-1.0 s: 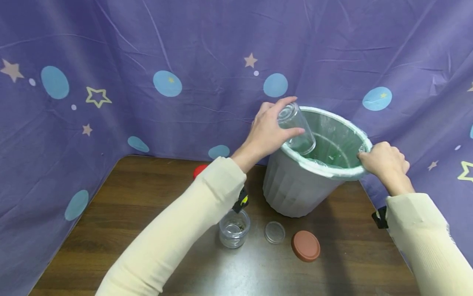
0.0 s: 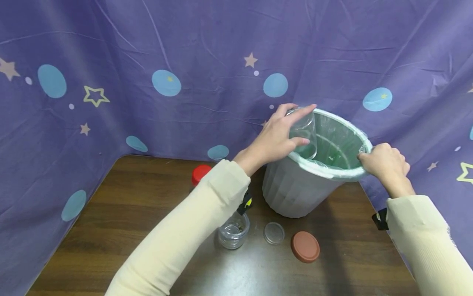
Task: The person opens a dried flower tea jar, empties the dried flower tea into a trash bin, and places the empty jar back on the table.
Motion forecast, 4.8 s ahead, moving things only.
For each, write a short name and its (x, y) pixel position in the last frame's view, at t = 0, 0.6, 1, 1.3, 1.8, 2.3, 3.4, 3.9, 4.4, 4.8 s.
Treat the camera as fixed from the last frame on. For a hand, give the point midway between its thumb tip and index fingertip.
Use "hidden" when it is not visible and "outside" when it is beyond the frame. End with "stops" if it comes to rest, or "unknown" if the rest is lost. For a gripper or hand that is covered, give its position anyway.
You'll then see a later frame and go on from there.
tall clear plastic jar: (302, 134) (299, 130) (294, 128) (291, 128) (284, 130) (282, 132) (283, 129) (280, 128) (272, 125) (265, 127)
left hand: (307, 122) (296, 117) (288, 114) (281, 115) (269, 122) (268, 128) (269, 132) (267, 133) (265, 130) (259, 131)

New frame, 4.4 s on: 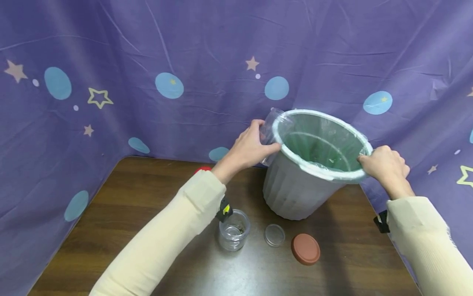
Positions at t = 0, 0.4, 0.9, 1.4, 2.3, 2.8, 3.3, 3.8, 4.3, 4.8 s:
tall clear plastic jar: (273, 127) (266, 129) (258, 137) (251, 145) (243, 161) (243, 173) (241, 181) (238, 188) (234, 191) (235, 192)
left hand: (266, 132) (260, 133) (250, 135) (245, 141) (237, 155) (239, 168) (238, 175) (234, 182) (230, 186) (231, 187)

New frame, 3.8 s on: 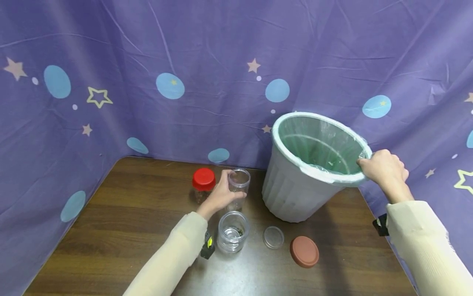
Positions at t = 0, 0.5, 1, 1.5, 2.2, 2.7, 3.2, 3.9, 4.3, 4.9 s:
tall clear plastic jar: (237, 189) (233, 192) (234, 194) (235, 196) stops
left hand: (234, 183) (230, 188) (231, 189) (232, 192) (232, 197) stops

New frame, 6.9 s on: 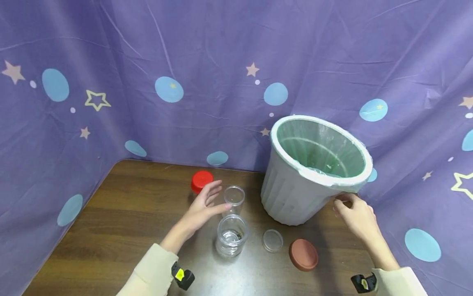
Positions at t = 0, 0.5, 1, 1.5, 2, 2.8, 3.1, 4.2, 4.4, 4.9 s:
left hand: (220, 194) (207, 200) (204, 199) (193, 195) (185, 190) (186, 188) (190, 190) (197, 195) stops
right hand: (330, 198) (297, 209) (272, 208) (263, 206) (251, 197) (235, 183) (231, 184) (232, 190) stops

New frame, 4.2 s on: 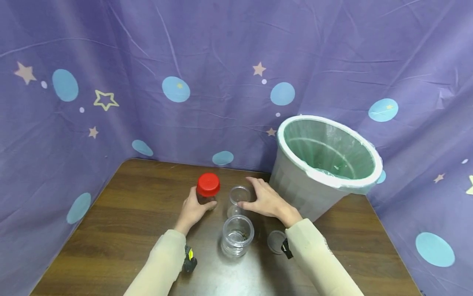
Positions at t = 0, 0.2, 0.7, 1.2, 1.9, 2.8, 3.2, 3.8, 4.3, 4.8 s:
small clear jar of dried flower tea: (207, 196) (207, 196) (206, 200) (202, 200) (208, 199) (221, 202) (227, 202) (232, 203) (232, 205) (236, 208)
red screw lid: (208, 184) (208, 185) (209, 188) (206, 188) (219, 193) (237, 196) (246, 193) (250, 195) (251, 199) (256, 202)
left hand: (202, 195) (201, 195) (203, 199) (198, 198) (205, 200) (219, 204) (226, 201) (231, 203) (233, 206) (235, 207)
right hand: (237, 190) (238, 190) (239, 191) (240, 191) (227, 193) (226, 187) (234, 183) (241, 185) (246, 186) (248, 193)

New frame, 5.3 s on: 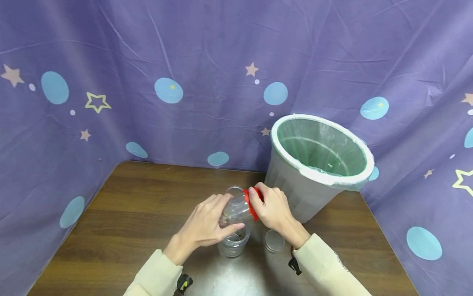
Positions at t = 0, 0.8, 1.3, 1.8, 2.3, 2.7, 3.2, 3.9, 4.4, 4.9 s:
small clear jar of dried flower tea: (234, 210) (232, 203) (230, 202) (229, 201) (231, 203) (234, 204) (234, 203) (232, 203) (233, 205) (235, 205)
red screw lid: (253, 204) (250, 196) (248, 196) (248, 195) (250, 196) (253, 199) stops
left hand: (233, 212) (229, 203) (227, 201) (230, 203) (229, 203) (231, 205) stops
right hand: (247, 194) (244, 185) (239, 186) (240, 187) (243, 180) (243, 194) (241, 190) (241, 196) (241, 188) (248, 187)

